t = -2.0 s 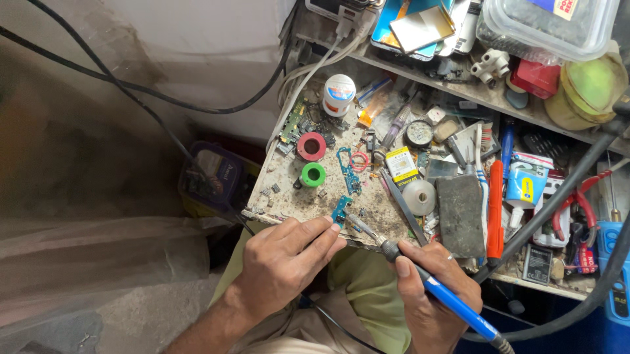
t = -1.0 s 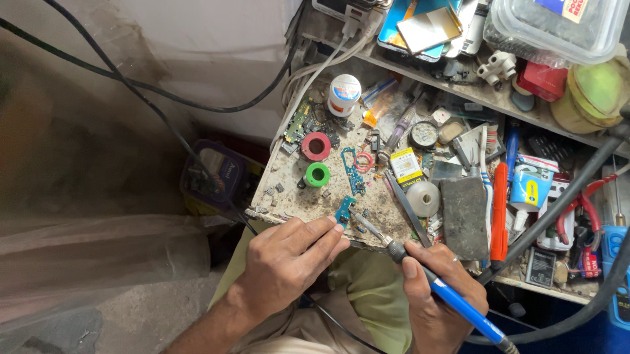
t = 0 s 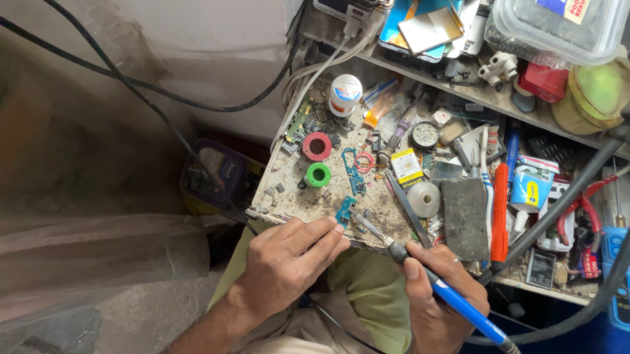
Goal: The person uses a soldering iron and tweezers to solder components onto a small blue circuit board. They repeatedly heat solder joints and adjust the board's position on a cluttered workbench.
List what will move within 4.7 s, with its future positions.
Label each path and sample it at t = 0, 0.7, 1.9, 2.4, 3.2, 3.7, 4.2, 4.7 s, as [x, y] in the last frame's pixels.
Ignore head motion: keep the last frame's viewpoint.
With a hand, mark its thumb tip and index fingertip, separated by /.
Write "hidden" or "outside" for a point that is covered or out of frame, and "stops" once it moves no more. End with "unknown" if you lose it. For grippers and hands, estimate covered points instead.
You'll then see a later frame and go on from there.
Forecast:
blue-handled soldering iron: [440, 288] [441, 291] [440, 288] [442, 290] [436, 281] [400, 245] [386, 227] [420, 230]
left hand: [344, 246]/[338, 231] [344, 245]/[340, 230] [342, 246]/[339, 233] [343, 246]/[339, 231] [340, 232]/[334, 221] [344, 221]/[330, 218] [337, 213]/[339, 197] [342, 212]/[346, 197]
right hand: [407, 258]/[414, 242] [416, 269]/[422, 249] [414, 265]/[421, 247] [421, 267]/[424, 249] [405, 256]/[418, 242] [381, 230]/[389, 220] [362, 220]/[375, 203] [380, 215]/[404, 207]

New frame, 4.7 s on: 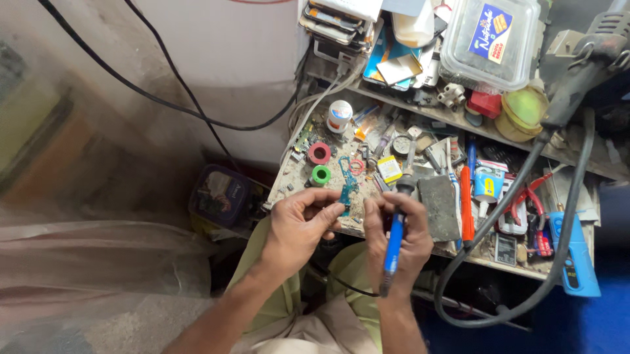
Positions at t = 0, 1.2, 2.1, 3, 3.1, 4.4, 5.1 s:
small blue circuit board: [345, 201] [363, 211] [357, 218] [358, 214] [348, 214] [353, 223] [353, 220]
left hand: [340, 206]/[342, 197] [359, 224]/[357, 211] [345, 217]/[355, 212] [350, 216]/[356, 212] [355, 221]/[356, 214] [346, 223]/[345, 229] [345, 221]/[351, 214]
right hand: [370, 204]/[387, 195] [373, 213]/[407, 196] [379, 210]/[401, 194] [367, 215]/[391, 197] [367, 217]/[389, 198] [366, 229]/[392, 209] [367, 222]/[393, 204]

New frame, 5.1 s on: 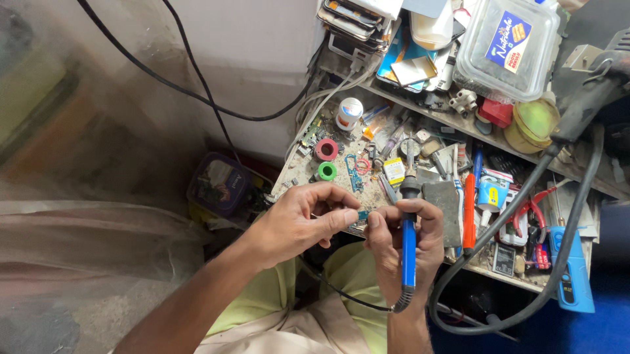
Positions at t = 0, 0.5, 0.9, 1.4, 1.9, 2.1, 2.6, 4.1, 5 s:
small blue circuit board: [361, 215] [355, 223] [354, 228] [344, 229] [269, 216] [267, 206] [264, 207] [260, 188] [267, 191]
blue-handled soldering iron: [408, 216] [407, 218] [407, 226] [402, 233] [341, 239] [314, 228] [305, 227] [281, 214] [318, 227]
left hand: [354, 215]/[359, 209] [337, 241]/[358, 224] [336, 245]/[353, 232] [327, 242]/[329, 226] [261, 218]/[266, 214] [259, 206]/[263, 204] [256, 206]/[260, 204] [261, 196]/[265, 177] [260, 194]/[269, 177]
right hand: [375, 218]/[403, 202] [373, 222]/[399, 205] [371, 231]/[400, 214] [367, 242]/[397, 224] [312, 237]/[329, 225] [290, 227]/[301, 216] [285, 224]/[290, 213] [259, 209]/[267, 197] [287, 218]/[306, 214]

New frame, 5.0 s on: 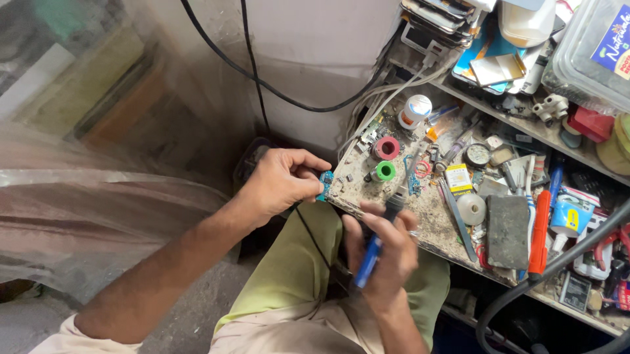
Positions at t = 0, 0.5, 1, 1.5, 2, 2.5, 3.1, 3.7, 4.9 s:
blue-handled soldering iron: [383, 231] [514, 250] [594, 274] outside [586, 294] [614, 290] [581, 228] [588, 228] [589, 227]
orange utility knife: [540, 232] [540, 232] [568, 234] [613, 242] [517, 246] [550, 232] [528, 195] stops
right hand: [348, 217]/[373, 217] [480, 229]/[494, 228] [549, 256]/[573, 249] [604, 281]/outside [522, 261]/[566, 268] [567, 250]/[598, 256] [542, 199]/[556, 203] [550, 196]/[566, 203] [551, 195]/[563, 203]

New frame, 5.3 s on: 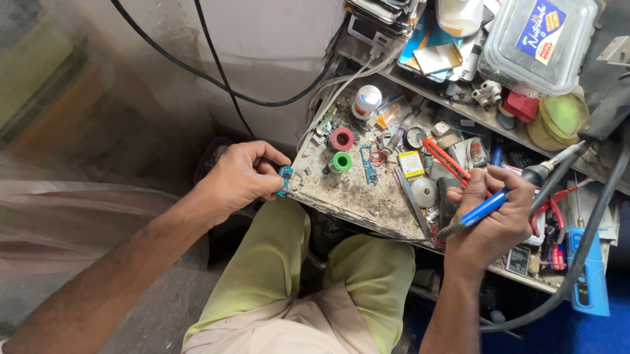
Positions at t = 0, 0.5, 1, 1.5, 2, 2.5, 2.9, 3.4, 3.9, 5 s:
blue-handled soldering iron: [512, 192] [522, 193] [525, 192] [526, 191] [523, 189] [519, 188] [517, 188] [527, 192] [420, 241] [387, 241]
orange utility knife: [455, 167] [458, 168] [459, 167] [460, 167] [458, 166] [454, 164] [453, 165] [456, 168] [353, 219] [329, 218]
right hand: [478, 169]/[489, 173] [488, 169]/[504, 172] [493, 171]/[508, 173] [493, 169]/[508, 171] [491, 165]/[507, 169] [488, 165]/[503, 167] [486, 165]/[501, 167] [492, 172]/[510, 175] [382, 242]/[399, 227] [353, 241]/[367, 226]

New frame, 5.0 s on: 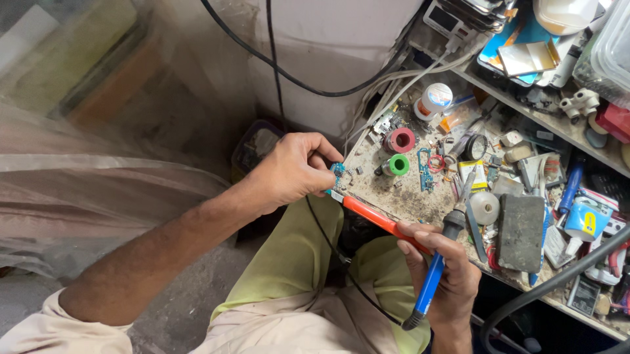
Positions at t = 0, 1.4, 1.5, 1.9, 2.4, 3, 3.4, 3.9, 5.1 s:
blue-handled soldering iron: [442, 254] [556, 273] [584, 276] [574, 236] [575, 228] [575, 226] [577, 227] [581, 231] [575, 225]
orange utility knife: [379, 218] [493, 209] [518, 214] [515, 196] [508, 191] [506, 187] [507, 187] [511, 187] [505, 184]
right hand: [402, 246]/[422, 234] [513, 240]/[539, 245] [541, 246]/[570, 249] [530, 207]/[542, 214] [534, 203]/[550, 206] [532, 203]/[550, 207] [535, 201]/[556, 207] [539, 205]/[561, 211] [534, 200]/[557, 205]

